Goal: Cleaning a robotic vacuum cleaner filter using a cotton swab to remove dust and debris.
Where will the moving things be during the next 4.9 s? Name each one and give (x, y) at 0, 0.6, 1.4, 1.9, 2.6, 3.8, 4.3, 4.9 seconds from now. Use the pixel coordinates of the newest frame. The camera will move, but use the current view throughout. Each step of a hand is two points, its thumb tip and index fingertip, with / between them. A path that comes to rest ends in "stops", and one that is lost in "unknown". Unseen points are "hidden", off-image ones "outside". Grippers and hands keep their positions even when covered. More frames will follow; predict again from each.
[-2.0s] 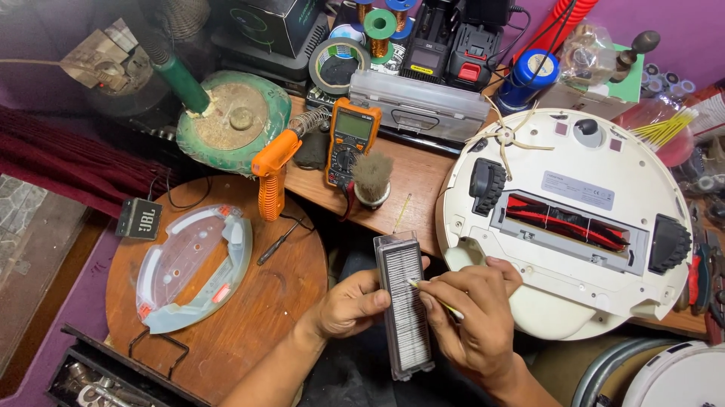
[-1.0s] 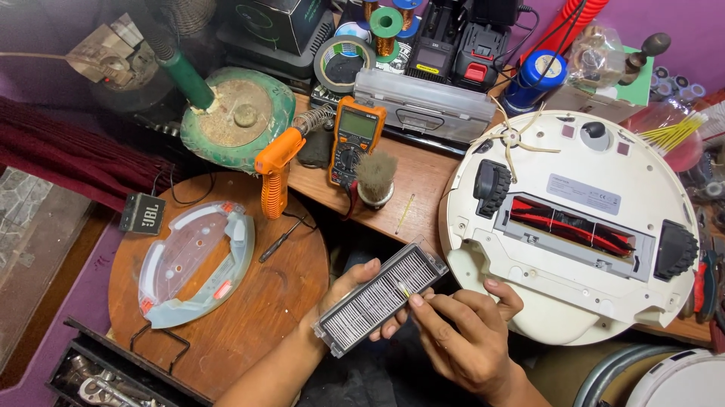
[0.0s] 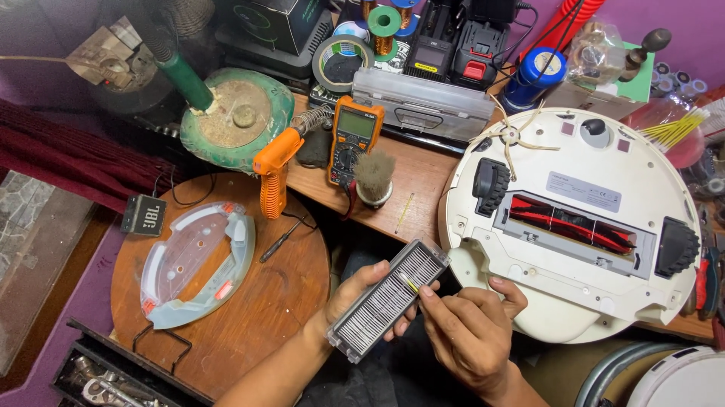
rectangular pleated vacuum filter: (389, 301) (393, 296) (414, 278) (410, 286) (418, 281) (417, 285) (413, 286) (426, 299)
yellow cotton swab: (413, 287) (427, 280) (414, 288) (418, 290) (420, 298) (434, 314) (444, 280) (460, 287)
left hand: (385, 263)/(432, 287) (387, 278)/(412, 271) (408, 309)/(403, 258) (417, 316)/(409, 265) (419, 311)/(408, 262) (422, 314)/(414, 262) (426, 315)/(421, 262) (421, 326)/(429, 267)
right hand: (429, 304)/(425, 289) (440, 290)/(438, 286) (427, 302)/(428, 292) (429, 291)/(428, 285) (431, 299)/(427, 296) (421, 316)/(418, 305) (428, 287)/(428, 289) (450, 291)/(443, 290)

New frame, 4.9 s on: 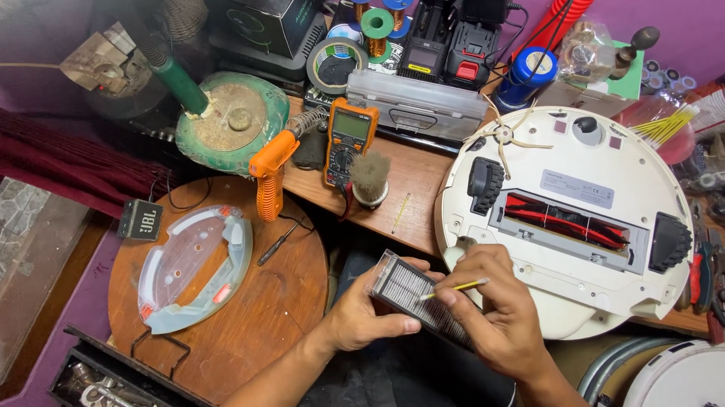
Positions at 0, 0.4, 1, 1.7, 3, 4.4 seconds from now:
rectangular pleated vacuum filter: (423, 301) (416, 322) (430, 321) (428, 303) (424, 291) (422, 293)
yellow cotton swab: (455, 288) (455, 297) (471, 306) (480, 284) (461, 285) (466, 277)
left hand: (418, 327)/(425, 269) (398, 315)/(435, 271) (415, 310)/(455, 278) (418, 288)/(454, 258) (415, 282)/(443, 250) (411, 287)/(441, 251)
right hand: (445, 292)/(439, 291) (441, 296)/(440, 290) (456, 303)/(456, 292) (469, 279)/(471, 275) (446, 279)/(444, 272) (454, 272)/(453, 273)

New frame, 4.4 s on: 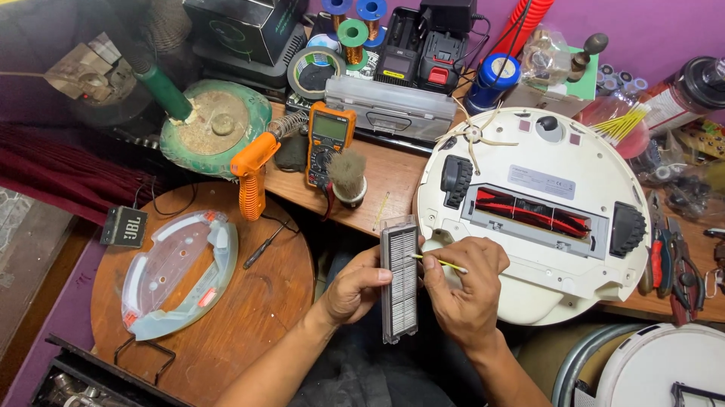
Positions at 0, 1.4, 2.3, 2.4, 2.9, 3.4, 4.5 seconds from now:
yellow cotton swab: (439, 262) (438, 275) (434, 277) (442, 271) (444, 276) (444, 276) (429, 271)
left hand: (389, 274)/(418, 241) (391, 285)/(420, 251) (391, 285)/(417, 249) (391, 285)/(420, 251) (390, 287)/(421, 254) (391, 289)/(419, 251) (405, 301)/(408, 253)
right hand: (428, 257)/(428, 259) (423, 269)/(426, 268) (419, 274)/(420, 272) (429, 265)/(431, 265) (431, 269)/(433, 270) (429, 269)/(431, 268) (411, 273)/(417, 267)

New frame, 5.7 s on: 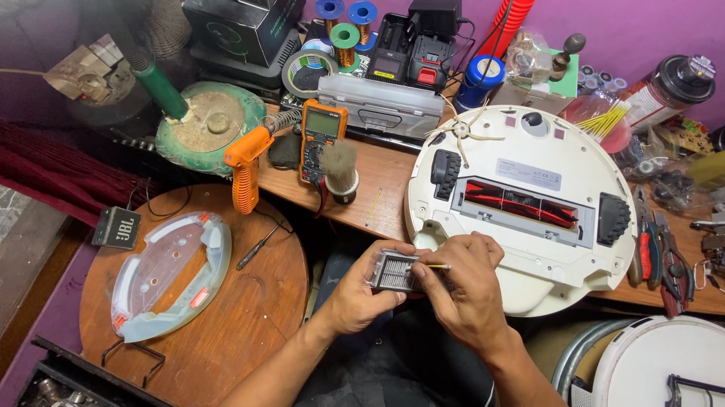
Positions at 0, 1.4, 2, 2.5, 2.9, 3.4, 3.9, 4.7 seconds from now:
yellow cotton swab: (433, 266) (428, 268) (432, 264) (431, 261) (427, 268) (435, 271) (421, 281) (425, 274)
right hand: (418, 266)/(421, 266) (412, 269)/(414, 271) (416, 261)/(417, 261) (416, 259)/(417, 259) (411, 266)/(414, 267) (422, 272)/(421, 273) (407, 278)/(409, 274) (410, 272)/(409, 269)

